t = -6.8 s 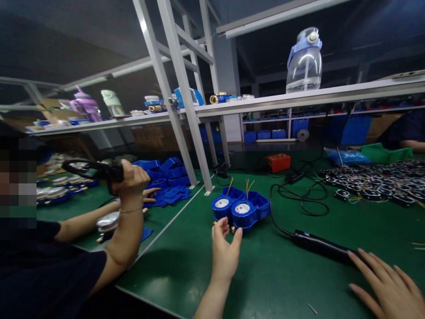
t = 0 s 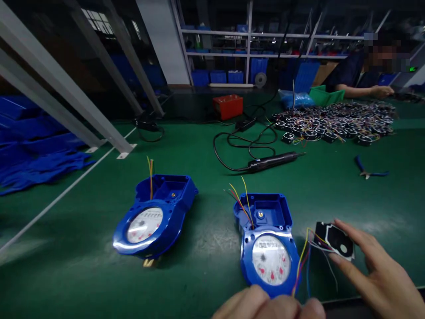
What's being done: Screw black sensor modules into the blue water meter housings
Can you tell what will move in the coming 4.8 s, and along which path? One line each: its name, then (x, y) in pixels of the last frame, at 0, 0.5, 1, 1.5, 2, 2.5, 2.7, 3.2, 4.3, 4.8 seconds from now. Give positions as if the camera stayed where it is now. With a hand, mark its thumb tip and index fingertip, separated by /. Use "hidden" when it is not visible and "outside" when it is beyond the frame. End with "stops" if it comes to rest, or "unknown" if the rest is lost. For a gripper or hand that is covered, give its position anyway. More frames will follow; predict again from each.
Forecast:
blue water meter housing: hidden hidden (263, 238) (267, 244) (266, 244) (267, 242) (268, 243) (269, 245) (267, 244) (261, 248)
blue-handled cutting pliers: (366, 170) (366, 170) (346, 173) (295, 181) (264, 191) (265, 188) (265, 188) (267, 185) (268, 192) (282, 204)
black sensor module with wires: (333, 240) (318, 207) stops
right hand: (339, 254)/(337, 224) (340, 192)/(345, 182) unknown

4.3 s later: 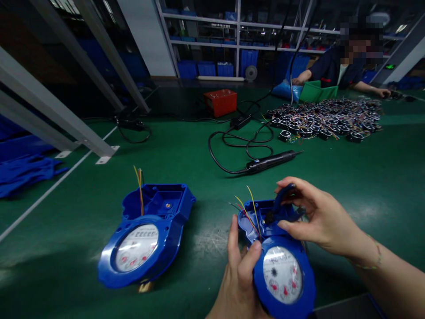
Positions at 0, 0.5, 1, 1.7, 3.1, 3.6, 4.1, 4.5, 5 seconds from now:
blue water meter housing: (147, 233) (147, 233) (157, 281) (171, 301) hidden hidden (166, 233) stops
blue-handled cutting pliers: (284, 206) (299, 215) (234, 232) (98, 266) (353, 178) (375, 203) stops
black sensor module with wires: (320, 207) (320, 207) (320, 207) (320, 207) (320, 207) (320, 207) (350, 229) (364, 268) (284, 223)
left hand: (287, 298)/(253, 244) outside outside/(125, 271) outside/(138, 291) unknown
right hand: (279, 224)/(278, 188) (313, 234)/(316, 190) unknown

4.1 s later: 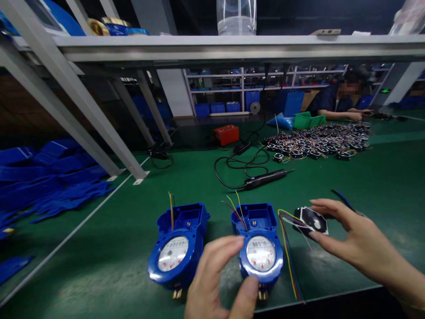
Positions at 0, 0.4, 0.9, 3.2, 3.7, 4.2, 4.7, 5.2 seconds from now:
black sensor module with wires: (312, 221) (301, 233) (261, 214) (257, 222) stops
black sensor module with wires: (278, 158) (278, 158) (278, 158) (274, 157) (301, 158) (319, 209) (285, 235) (218, 244)
right hand: (314, 232)/(312, 206) (309, 245)/(303, 223) (265, 224)/(256, 209) (274, 160)/(271, 155) (299, 163)/(304, 158) (315, 217)/(310, 198) (282, 251)/(276, 226) (221, 260)/(211, 230)

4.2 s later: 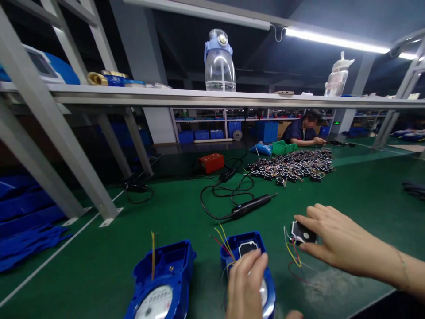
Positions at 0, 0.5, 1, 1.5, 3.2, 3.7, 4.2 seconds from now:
blue water meter housing: (247, 270) (247, 270) (247, 270) (247, 270) (247, 270) (247, 270) (255, 283)
blue water meter housing: (161, 285) (161, 285) (161, 285) (161, 285) (172, 313) (164, 304) (164, 304)
black sensor module with wires: (303, 232) (276, 264) (211, 287) (177, 266) (185, 276) (177, 269) (177, 269)
left hand: (287, 302)/(260, 258) (252, 298)/(261, 285) outside outside outside unknown
right hand: (301, 241)/(295, 223) (276, 282)/(268, 255) (215, 306)/(204, 270) (177, 281)/(175, 256) (174, 291)/(174, 276) (237, 195)/(237, 192) (244, 207)/(246, 201)

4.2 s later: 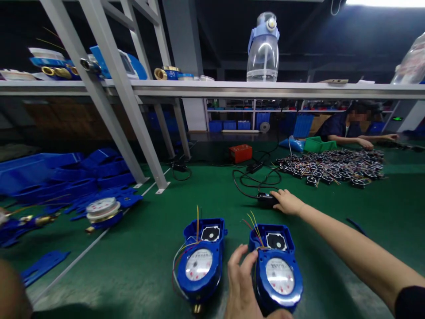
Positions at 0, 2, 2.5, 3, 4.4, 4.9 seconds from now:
black electric screwdriver: (274, 200) (284, 193) (279, 195) (274, 197) (303, 201) (344, 187)
right hand: (270, 197)/(271, 191) (284, 175)/(276, 173) (278, 189)/(267, 179) (260, 199)/(256, 186) (297, 201)/(305, 198) (334, 174)/(338, 179)

